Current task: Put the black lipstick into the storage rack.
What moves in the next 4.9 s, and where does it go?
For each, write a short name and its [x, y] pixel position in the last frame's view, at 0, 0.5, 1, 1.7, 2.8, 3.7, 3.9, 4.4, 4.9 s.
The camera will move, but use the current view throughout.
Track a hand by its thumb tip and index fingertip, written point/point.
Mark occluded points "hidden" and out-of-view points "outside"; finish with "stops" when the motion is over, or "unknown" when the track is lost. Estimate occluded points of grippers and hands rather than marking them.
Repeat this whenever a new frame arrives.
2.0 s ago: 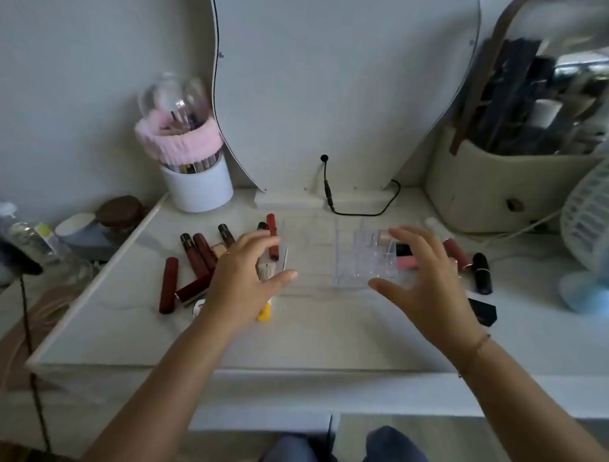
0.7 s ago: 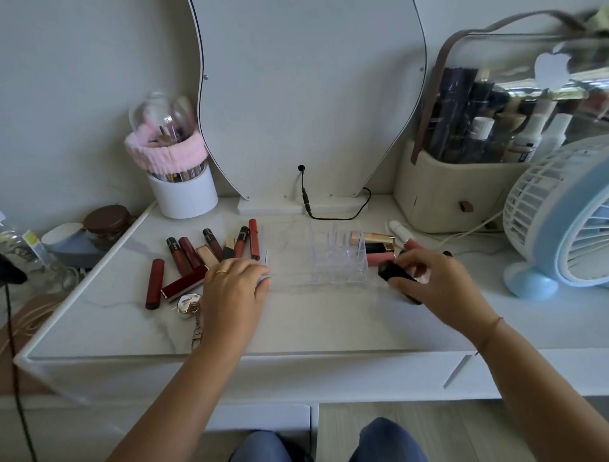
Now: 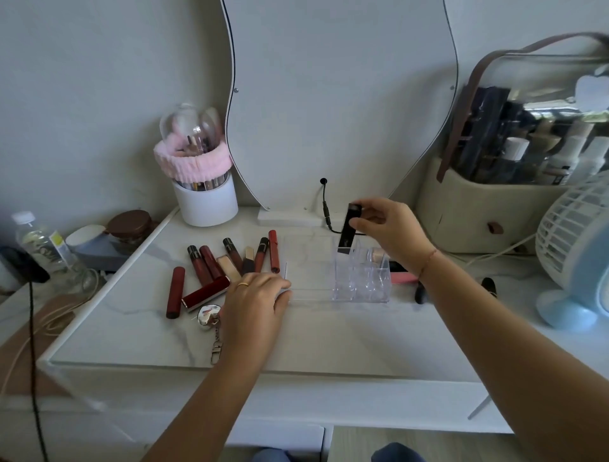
square black lipstick: [349, 229] [344, 248] [348, 245] stops
rounded black lipstick: [421, 292] [421, 292] [421, 292] [427, 290] [362, 229] [354, 243] stops
right hand: [351, 221]/[349, 207] [339, 236]/[339, 228] [393, 229]/[394, 219] [411, 307]/[413, 276] [367, 202]/[365, 208] [352, 222]/[347, 221] [351, 223]/[345, 220] [481, 274]/[489, 266] [487, 274]/[488, 273]

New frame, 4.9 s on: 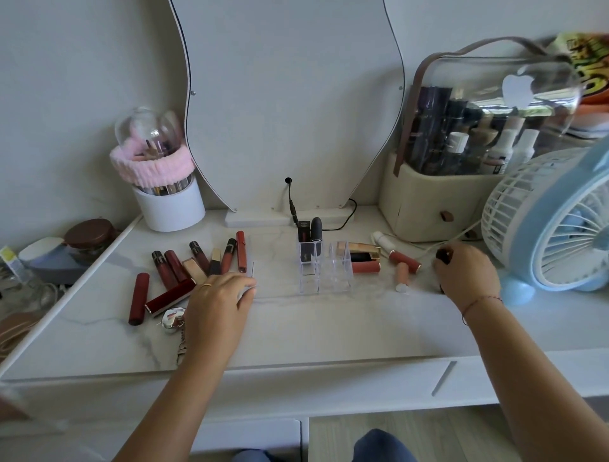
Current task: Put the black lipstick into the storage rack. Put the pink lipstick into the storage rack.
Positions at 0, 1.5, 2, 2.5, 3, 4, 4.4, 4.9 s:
rounded black lipstick: [443, 259] [307, 246] stops
peach lipstick with silver top: [402, 276] [394, 267] [347, 262] [307, 267] [312, 260] [311, 269] [309, 275] [309, 274]
right hand: [441, 259]/[442, 258] [397, 268]/[406, 273] [345, 268]/[342, 243] [307, 261]/[302, 256] [308, 257]/[311, 260] [312, 266]/[310, 254] [314, 267]/[315, 256] [361, 275]/[359, 264]

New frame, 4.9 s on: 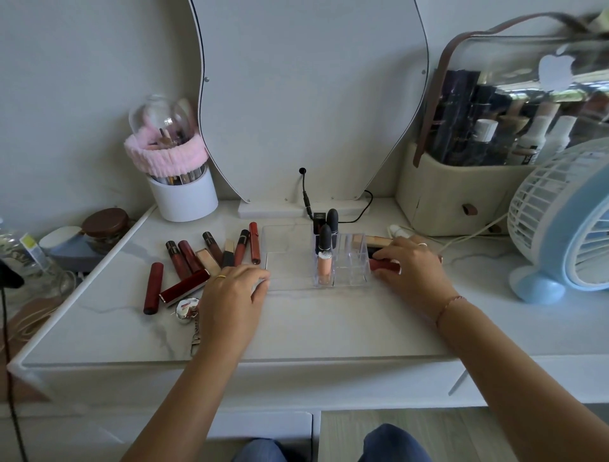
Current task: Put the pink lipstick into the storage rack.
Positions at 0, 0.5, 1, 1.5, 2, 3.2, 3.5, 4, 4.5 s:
pink lipstick with silver top: [383, 265] [377, 254] [356, 245] [362, 243] [342, 259] [343, 267] stops
dark rose lipstick with silver top: [425, 259] [425, 259] [425, 259] [425, 259] [425, 259] [420, 262] [390, 253] [360, 259] [360, 266]
right hand: [377, 269]/[375, 258] [375, 255]/[372, 241] [357, 243]/[353, 232] [353, 251]/[353, 245] [343, 255]/[336, 247] [420, 269]/[419, 252] [388, 253]/[392, 235] [358, 256]/[357, 239] [389, 235]/[387, 225]

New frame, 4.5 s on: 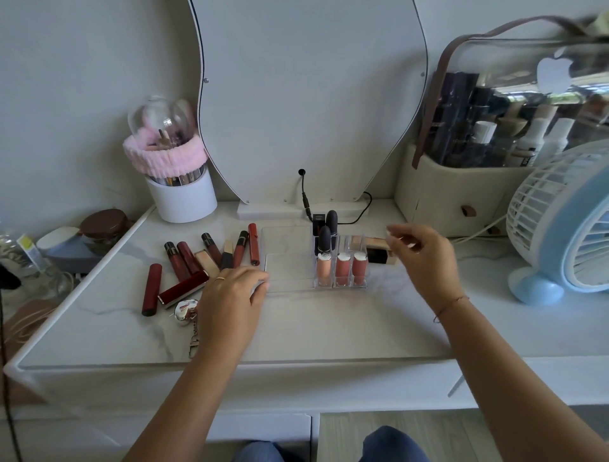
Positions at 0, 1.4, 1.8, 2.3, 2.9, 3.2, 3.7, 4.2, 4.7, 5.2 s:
gold lipstick tube: [373, 243] [373, 199] [358, 222] [347, 228] stops
black and gold lipstick: [382, 256] [382, 256] [382, 256] [382, 256] [380, 225] [349, 231] [341, 242] stops
white lip balm tube: [400, 236] [400, 236] [400, 236] [400, 236] hidden hidden hidden [402, 234] [403, 232] [368, 229]
right hand: [389, 237]/[387, 227] [388, 188]/[395, 173] [356, 213]/[364, 201] [376, 250]/[378, 233] [381, 221]/[386, 207] [350, 223]/[350, 208] [340, 242]/[339, 228] [395, 233]/[406, 225] [409, 226]/[408, 222] [369, 215]/[372, 208]

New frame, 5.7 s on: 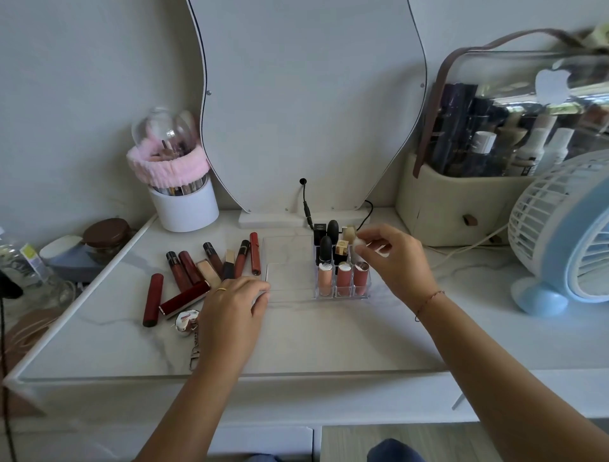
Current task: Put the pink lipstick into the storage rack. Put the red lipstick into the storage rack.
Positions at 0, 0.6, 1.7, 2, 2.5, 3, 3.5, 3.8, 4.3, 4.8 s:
matte red lipstick tube: [153, 300] [153, 300] [153, 300] [154, 302] [150, 287] [268, 224] [271, 244] stops
red lip gloss with black cap: [179, 271] [179, 271] [179, 271] [179, 271] [179, 271] [179, 271] [179, 271] [179, 271] [180, 271] [157, 254]
left hand: [264, 297]/[267, 291] [262, 293]/[263, 282] [157, 275]/[138, 276] [169, 274]/[160, 267] [163, 262]/[164, 246] [268, 209]/[269, 192] [273, 232]/[269, 213] [234, 231]/[227, 218] [177, 257]/[167, 247] [163, 251]/[157, 235]
right hand: [359, 243]/[358, 239] [343, 295]/[356, 245] [344, 294]/[354, 252] stops

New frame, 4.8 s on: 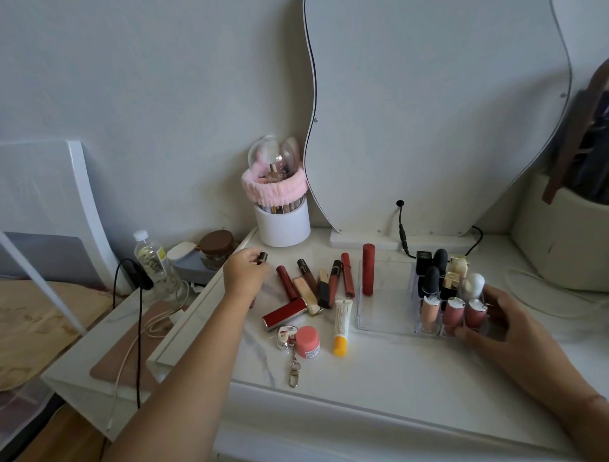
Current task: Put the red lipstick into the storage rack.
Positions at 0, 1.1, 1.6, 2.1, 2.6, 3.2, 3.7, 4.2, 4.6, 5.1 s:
red lip gloss with black cap: [259, 267] [380, 264] stops
dark red lipstick tube: [287, 284] [287, 284] [287, 284] [287, 284] [287, 284] [279, 281] [400, 219] [399, 255] [391, 269] [389, 270]
left hand: [264, 264]/[259, 249] [384, 240]/[382, 227] [387, 245]/[385, 225] [389, 243]/[384, 222] [291, 262]/[281, 258] [285, 257]/[283, 249] [393, 191]/[396, 167] [406, 240]/[409, 220] [402, 256]/[399, 227] [317, 215]/[309, 216]

